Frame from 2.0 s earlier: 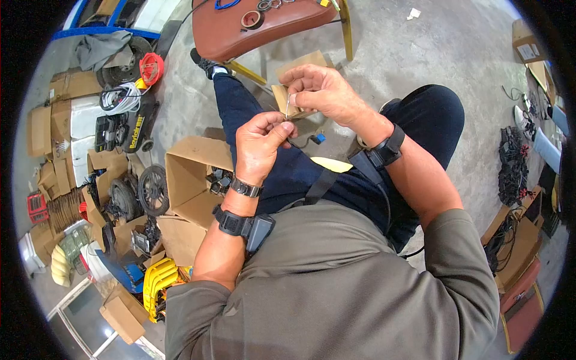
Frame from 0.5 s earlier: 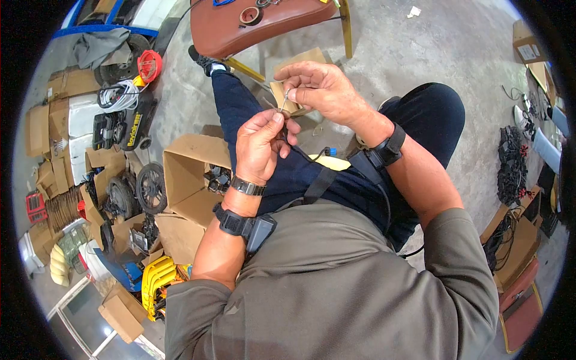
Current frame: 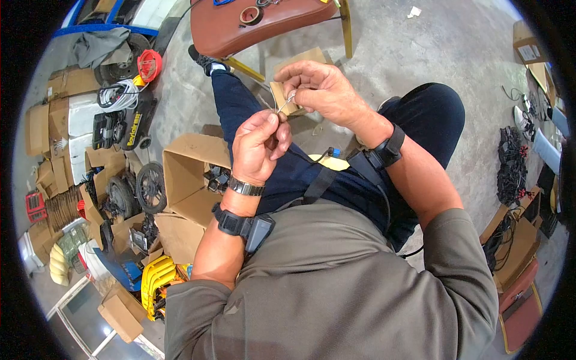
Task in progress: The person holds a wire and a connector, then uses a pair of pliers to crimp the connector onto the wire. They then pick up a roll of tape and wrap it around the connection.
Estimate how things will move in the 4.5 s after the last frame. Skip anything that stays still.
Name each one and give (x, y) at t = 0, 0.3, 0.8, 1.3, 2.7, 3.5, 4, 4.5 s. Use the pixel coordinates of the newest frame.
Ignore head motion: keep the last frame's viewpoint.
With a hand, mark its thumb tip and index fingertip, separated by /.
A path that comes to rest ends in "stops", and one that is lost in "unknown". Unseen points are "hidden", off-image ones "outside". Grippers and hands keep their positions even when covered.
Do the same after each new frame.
short black cable with blue connector: (282, 118) (285, 139) (288, 118) (262, 122) (277, 106) (278, 122) (269, 109) (256, 99)
left hand: (271, 116)/(283, 118) (276, 117)/(281, 115) (286, 123)/(286, 119) (263, 120)/(270, 123) (277, 112)/(275, 108) (277, 130)/(277, 123) (267, 116)/(270, 111) (247, 94)/(255, 94)
right hand: (292, 94)/(278, 81) (298, 91)/(282, 82) (296, 105)/(281, 96) (276, 107)/(258, 99) (292, 89)/(286, 77) (300, 97)/(282, 88) (293, 100)/(278, 83) (292, 95)/(284, 73)

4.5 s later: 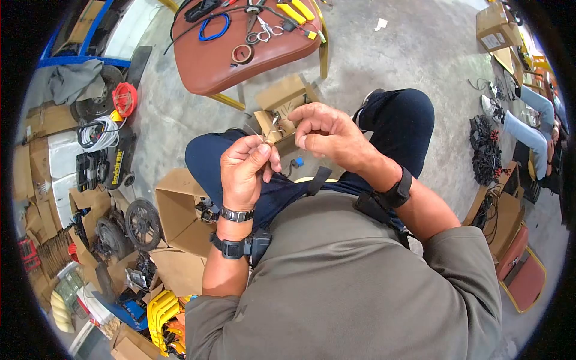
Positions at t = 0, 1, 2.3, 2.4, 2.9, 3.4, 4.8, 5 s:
short black cable with blue connector: (272, 148) (280, 153) (290, 159) (291, 158) (285, 152) (283, 153) (281, 157) (281, 157)
left hand: (264, 144)/(269, 143) (279, 155)/(281, 157) (294, 165)/(291, 162) (292, 164)/(291, 161) (284, 153)/(288, 151) (281, 153)/(288, 151) (277, 149)/(288, 150) (277, 149)/(288, 152)
right hand: (305, 143)/(292, 121) (300, 133)/(287, 110) (300, 144)/(289, 126) (300, 143)/(288, 125) (299, 138)/(288, 119) (295, 143)/(285, 119) (295, 142)/(284, 122) (296, 144)/(284, 125)

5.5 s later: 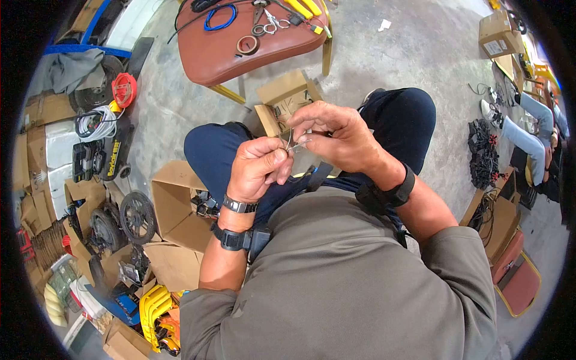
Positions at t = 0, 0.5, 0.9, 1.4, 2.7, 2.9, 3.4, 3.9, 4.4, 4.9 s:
short black cable with blue connector: (288, 150) (288, 151) (285, 148) (293, 150) (284, 134) (285, 137) (286, 142) stops
left hand: (281, 151)/(290, 153) (285, 155)/(287, 150) (286, 154)/(284, 150) (294, 157)/(293, 151) (268, 136)/(271, 133) (267, 138)/(269, 135) (267, 142)/(270, 137) (265, 141)/(267, 137) stops
right hand: (305, 139)/(292, 122) (311, 141)/(297, 121) (321, 133)/(309, 109) (299, 140)/(293, 144) (292, 143)/(281, 139) (292, 144)/(282, 146) (292, 149)/(284, 153) (291, 146)/(283, 153) (289, 149)/(285, 156) (289, 149)/(287, 156)

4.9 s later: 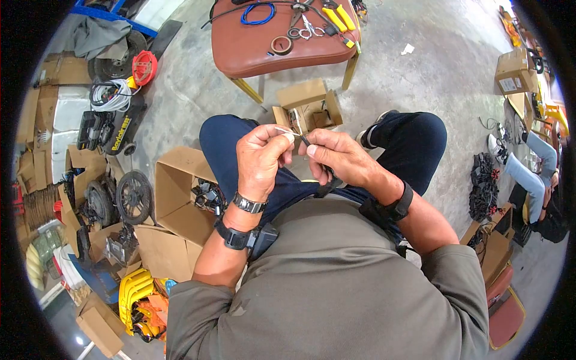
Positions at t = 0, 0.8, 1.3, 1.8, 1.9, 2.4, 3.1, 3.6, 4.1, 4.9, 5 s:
left hand: (287, 136)/(290, 135) (289, 136)/(292, 136) (288, 137)/(290, 136) (287, 139)/(291, 136) (287, 139)/(290, 137) (287, 139)/(286, 127) (288, 142)/(287, 128) (287, 141)/(284, 127) stops

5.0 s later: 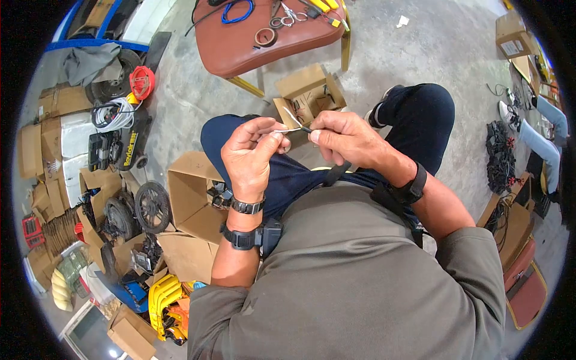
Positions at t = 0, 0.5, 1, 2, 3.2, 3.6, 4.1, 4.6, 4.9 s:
short black cable with blue connector: (306, 130) (309, 131) (311, 136) (308, 135) (311, 134) (312, 137) (313, 136) (311, 142) (309, 139)
left hand: (276, 135)/(272, 119) (275, 135)/(271, 120) (276, 135)/(275, 122) (285, 135)/(284, 124) (287, 140)/(287, 137) (289, 143)/(290, 145) (294, 149)/(294, 142) (298, 149)/(296, 144) (293, 140)/(292, 144)
right hand: (314, 137)/(315, 142) (314, 138)/(315, 140) (315, 143)/(316, 138) (314, 141)/(314, 143) (318, 140)/(316, 143) (319, 142)/(318, 134) (319, 142)/(318, 140) (319, 149)/(316, 148) (316, 146)/(316, 142)

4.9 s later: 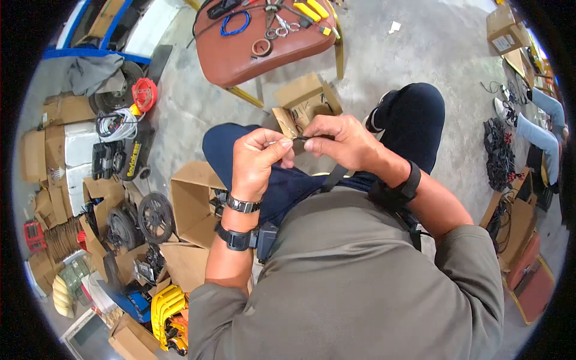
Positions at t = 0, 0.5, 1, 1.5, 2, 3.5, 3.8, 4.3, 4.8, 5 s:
short black cable with blue connector: (303, 139) (278, 127) (258, 112) (264, 48) (276, 46) (281, 47) stops
left hand: (288, 140)/(288, 144) (273, 129)/(277, 118) (248, 106)/(251, 103) (266, 52)/(273, 53) (275, 49)/(282, 49) (284, 53)/(283, 51) (286, 54)/(285, 51) (287, 54)/(286, 51) (283, 51)/(283, 51) (282, 50)/(284, 51)
right hand: (310, 145)/(310, 142) (290, 138)/(283, 137) (302, 79)/(293, 78) (272, 28)/(263, 23) (281, 31)/(276, 28) (292, 34)/(283, 27) (292, 34)/(284, 27) (294, 34)/(285, 29) stops

